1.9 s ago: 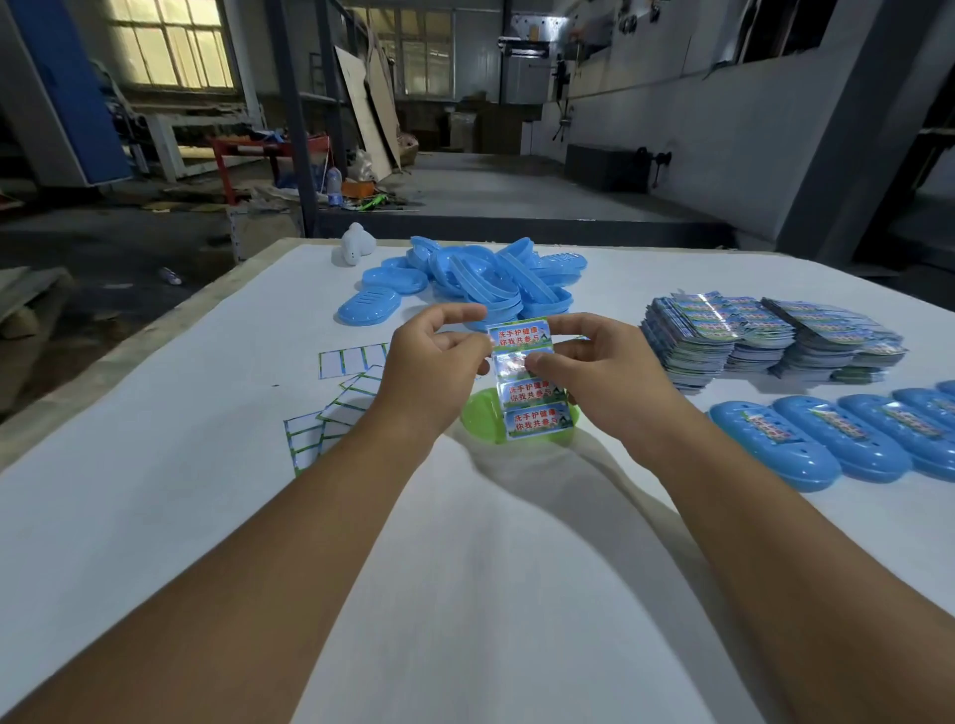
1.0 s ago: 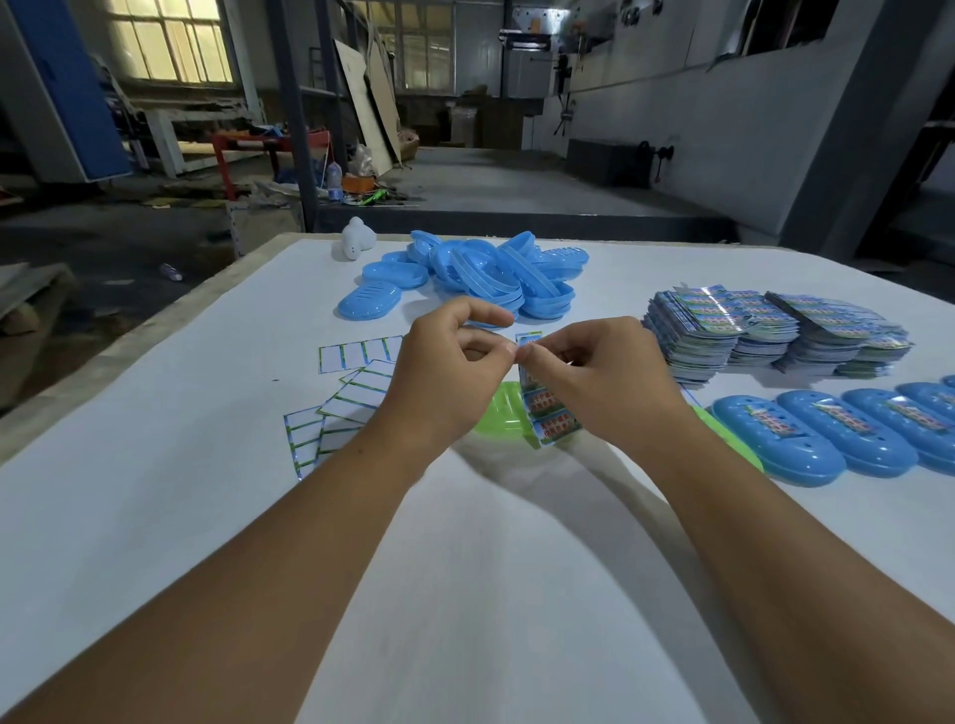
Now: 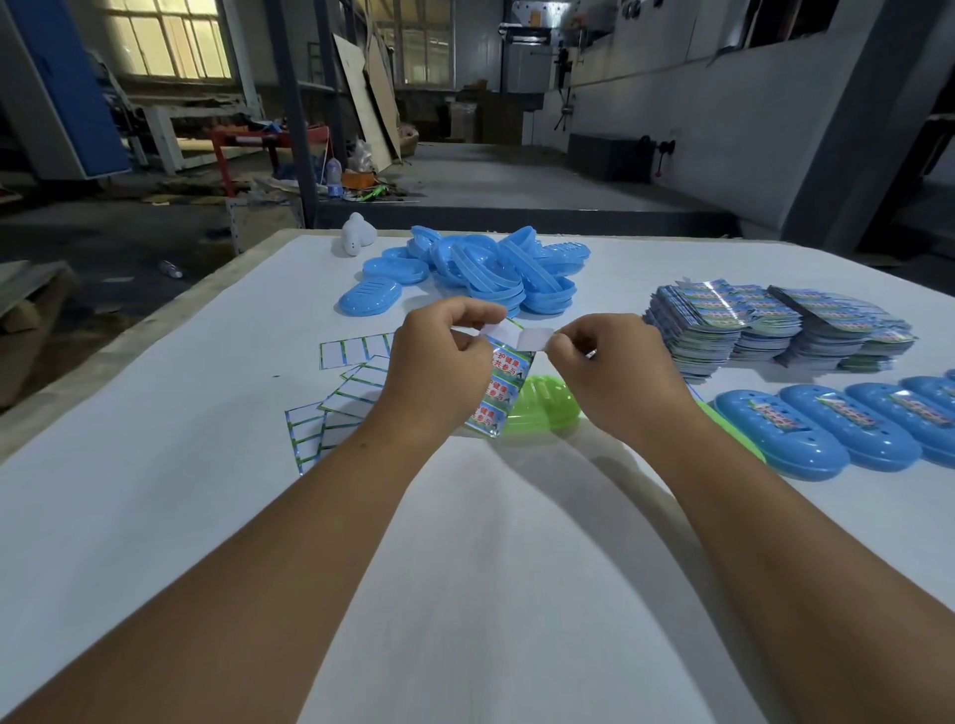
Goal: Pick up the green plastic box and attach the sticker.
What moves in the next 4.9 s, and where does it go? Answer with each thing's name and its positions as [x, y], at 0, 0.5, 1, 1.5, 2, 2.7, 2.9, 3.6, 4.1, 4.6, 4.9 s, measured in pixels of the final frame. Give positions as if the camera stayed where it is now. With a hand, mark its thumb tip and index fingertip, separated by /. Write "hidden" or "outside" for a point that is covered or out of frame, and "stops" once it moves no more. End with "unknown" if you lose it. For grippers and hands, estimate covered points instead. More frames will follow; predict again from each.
sticker sheet: [500, 379] [481, 375] [487, 379] [480, 381] [437, 384] [383, 386] stops
small colorful sticker: [534, 340] [534, 340] [538, 341] [550, 349] [539, 345] [529, 350] [524, 344] [531, 340] [525, 379] [523, 389] [527, 389]
left hand: [471, 340]/[502, 313] [452, 336]/[482, 304] [495, 341]/[488, 310] [496, 365]/[497, 311] [415, 364]/[405, 336] [530, 346]/[532, 361] [524, 335]/[519, 353] [524, 334]/[519, 346] [517, 382]/[505, 391] [500, 386]/[488, 399] [509, 383]/[490, 393]
right hand: [564, 337]/[566, 364] [568, 340]/[567, 361] [572, 333]/[564, 352] [592, 333]/[585, 346] [577, 352]/[600, 380] [536, 348]/[539, 368] [530, 340]/[518, 355] [555, 341]/[559, 365] [542, 370]/[579, 394] [546, 382]/[564, 402] [541, 387]/[560, 403]

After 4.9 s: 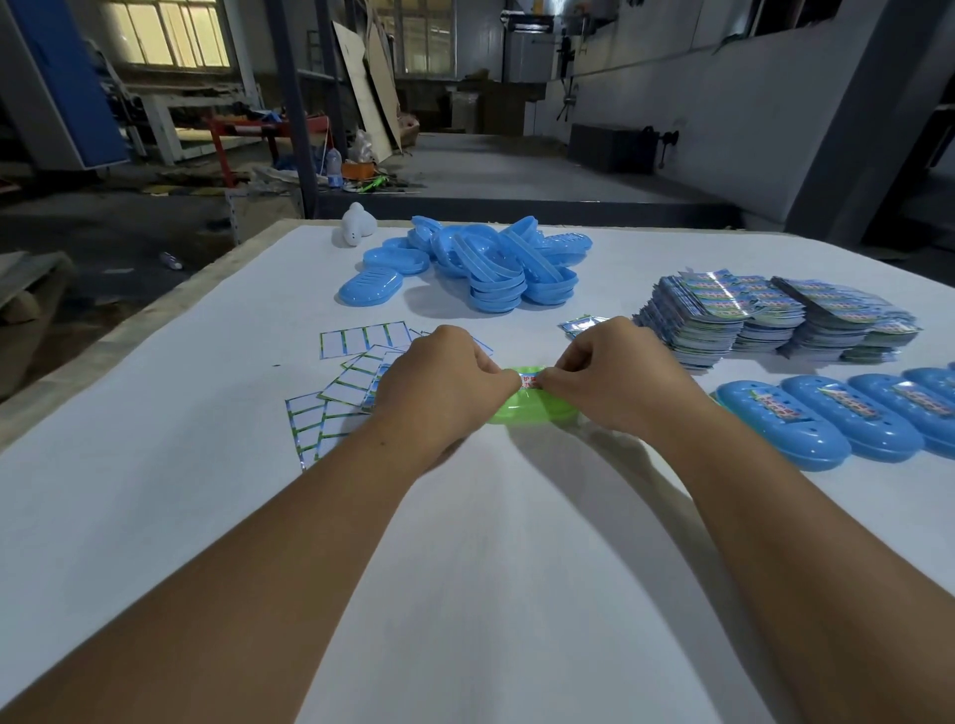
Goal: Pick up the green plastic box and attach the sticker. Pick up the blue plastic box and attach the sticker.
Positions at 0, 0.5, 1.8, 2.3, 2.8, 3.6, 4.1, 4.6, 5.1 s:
green plastic box: [527, 397] [526, 398] [643, 449] [709, 445] [716, 434] [728, 417] stops
blue plastic box: hidden hidden hidden hidden hidden [483, 244] [499, 219] [530, 332] [525, 380]
small colorful sticker: [528, 379] [527, 378] hidden hidden hidden [715, 406] stops
left hand: [510, 373]/[491, 383] [512, 360]/[477, 361] [495, 326]/[471, 358] [493, 335]/[472, 359] [474, 278]/[486, 251] [508, 256]/[477, 280] [462, 200]/[473, 214] [470, 317]/[492, 322] [405, 310]/[394, 327]
right hand: [542, 377]/[561, 393] [533, 369]/[568, 384] [576, 425]/[611, 397] [665, 393]/[617, 375] [576, 382]/[552, 364] [548, 384]/[539, 371] [550, 363]/[547, 337] [524, 356]/[535, 303] [517, 398]/[531, 352]

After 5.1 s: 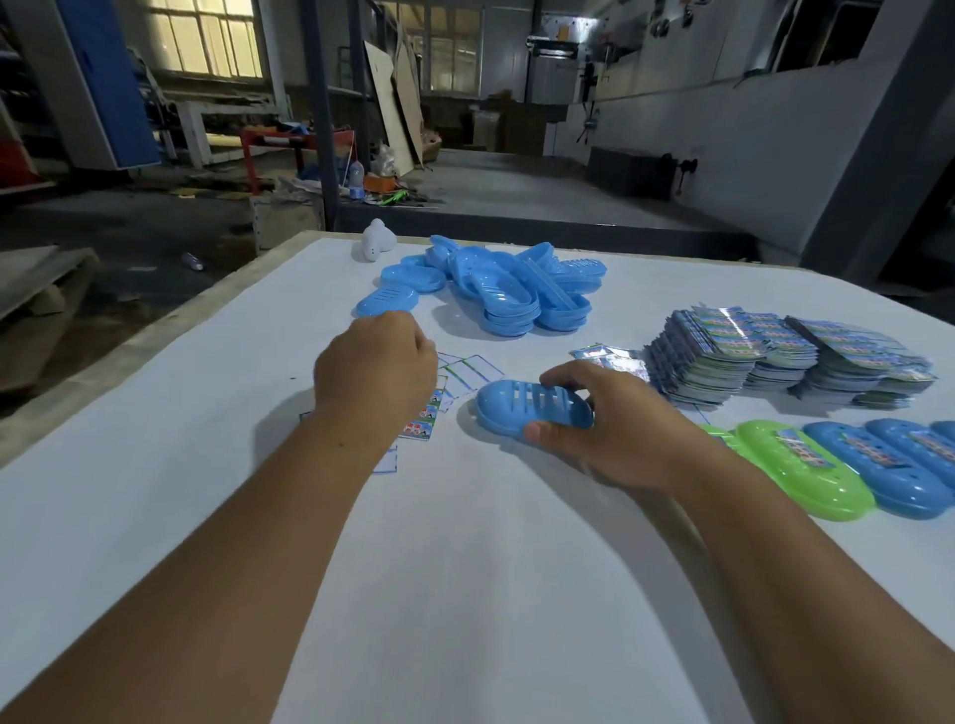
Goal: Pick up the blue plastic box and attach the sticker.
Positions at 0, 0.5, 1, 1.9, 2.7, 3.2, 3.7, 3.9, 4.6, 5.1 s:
sticker sheet: [428, 406] [424, 409] [498, 375] [545, 385] [542, 384] [510, 379] [485, 378] [491, 382] [431, 393] [394, 401]
small colorful sticker: hidden hidden [498, 355] [540, 370] [537, 368] [540, 364] [548, 372] [552, 375] [544, 379] [540, 378]
left hand: [420, 332]/[408, 348] [451, 408]/[401, 349] [483, 345]/[474, 319] [507, 365]/[508, 329] [510, 361]/[524, 354] [498, 349]/[513, 322] [464, 344]/[488, 318] [472, 356]/[497, 328] [502, 358]/[494, 366] [530, 369]/[541, 378]
right hand: [526, 426]/[541, 380] [523, 432]/[541, 387] [534, 363]/[545, 348] [548, 358]/[562, 330] [548, 360]/[551, 398] [558, 367]/[558, 398] [574, 370]/[569, 390] [587, 362]/[578, 375] [571, 379]/[574, 405] [547, 370]/[553, 396]

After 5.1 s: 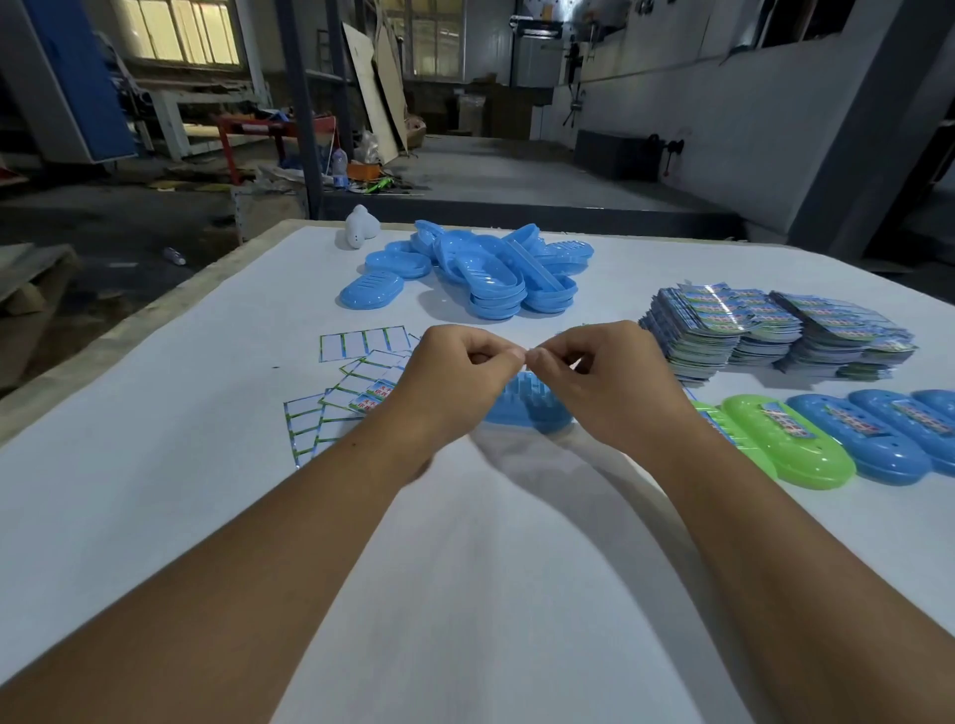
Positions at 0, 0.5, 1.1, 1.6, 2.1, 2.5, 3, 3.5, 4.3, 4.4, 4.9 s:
blue plastic box: [522, 402] [522, 402] [523, 401] [523, 401] [526, 406] [520, 404] [611, 461] [691, 463] [711, 445] [713, 443] [726, 432]
blue plastic box: hidden hidden hidden hidden [486, 270] [486, 270] [486, 270] [486, 270] [486, 270] [485, 259] [477, 244]
small colorful sticker: [525, 358] [534, 349] [523, 382] [523, 386] hidden hidden hidden hidden hidden hidden hidden
left hand: [515, 350]/[526, 358] [518, 331]/[517, 347] [505, 372]/[498, 390] [502, 378]/[495, 391] [518, 364]/[495, 368] [510, 359]/[496, 347] [497, 354]/[502, 350] [494, 352]/[495, 348] [431, 305]/[478, 268] [451, 293]/[471, 276] [473, 254]/[466, 260]
right hand: [531, 351]/[538, 376] [554, 343]/[570, 380] [540, 372]/[559, 397] [536, 379]/[557, 396] [534, 370]/[569, 383] [519, 371]/[521, 345] [547, 437]/[598, 420] [647, 419]/[632, 395] [582, 396]/[551, 373] [579, 394]/[551, 368] [564, 354]/[567, 307]

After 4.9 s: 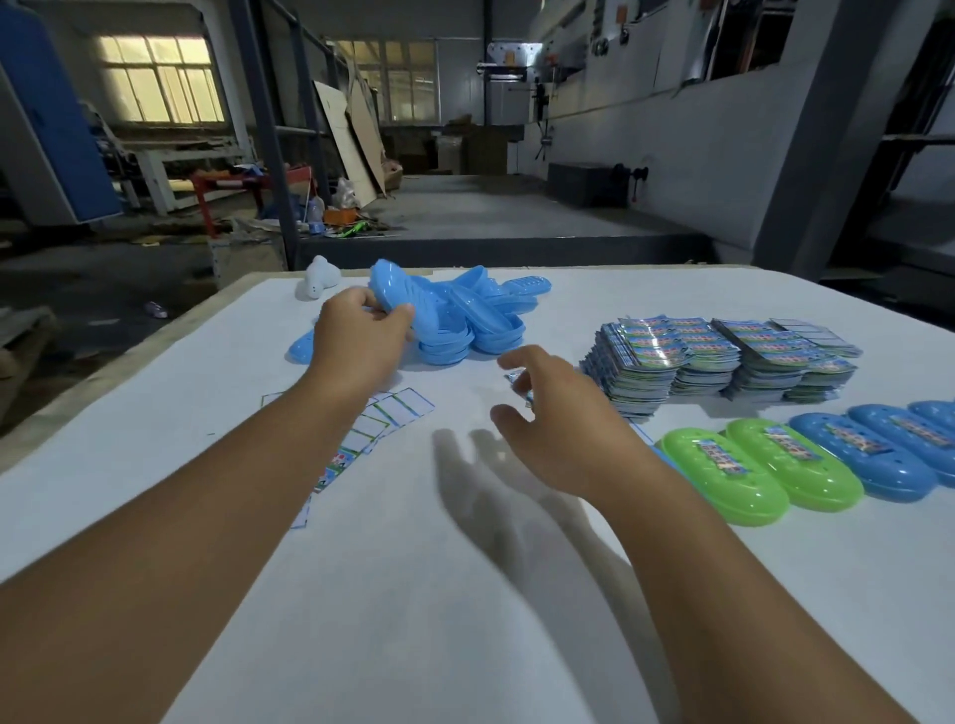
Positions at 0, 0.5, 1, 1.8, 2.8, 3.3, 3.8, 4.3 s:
blue plastic box: [403, 299] [451, 410] [457, 453] stops
sticker sheet: [351, 451] hidden hidden [450, 406] [452, 407] [449, 409] [446, 391] [408, 387]
small colorful sticker: hidden hidden hidden [441, 421] [442, 419] [442, 416] [450, 399] [480, 409]
left hand: [404, 306]/[399, 313] [415, 394]/[430, 419] [368, 433]/[330, 413] [411, 406]/[407, 390] [425, 417]/[387, 402] [431, 415]/[406, 410] [433, 402]/[434, 385] [383, 385]/[397, 360]
right hand: [496, 403]/[499, 354] [446, 427]/[452, 369] [463, 478]/[460, 424] [461, 409]/[467, 372] [437, 415]/[452, 436] [456, 415]/[446, 434] [473, 399]/[466, 431] [495, 405]/[501, 438]

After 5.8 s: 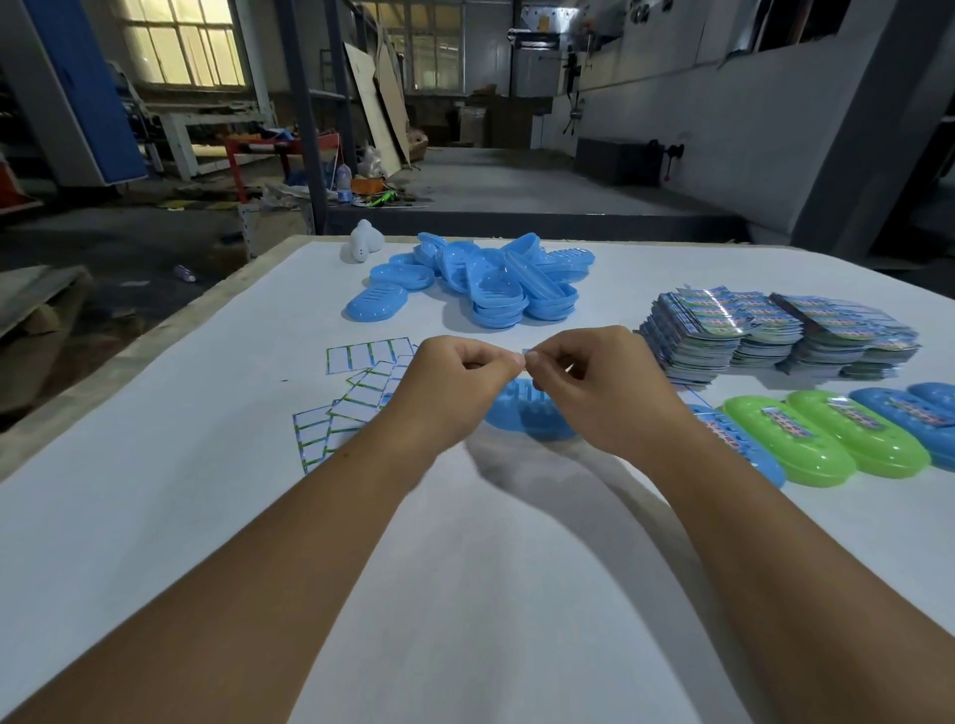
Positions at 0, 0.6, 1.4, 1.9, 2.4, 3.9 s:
blue plastic box: [533, 408] [533, 408] [537, 409] [539, 411] [538, 412] [705, 458]
small colorful sticker: [527, 358] [534, 357] [532, 391] [538, 394] hidden hidden
left hand: [519, 353]/[522, 362] [517, 342]/[518, 362] [511, 386]/[507, 397] [518, 383]/[501, 396] [524, 373]/[503, 385] [499, 352]/[490, 349]
right hand: [531, 356]/[529, 381] [561, 354]/[567, 383] [545, 383]/[573, 411] [553, 389]/[572, 415] [543, 380]/[575, 395] [650, 433]/[694, 407]

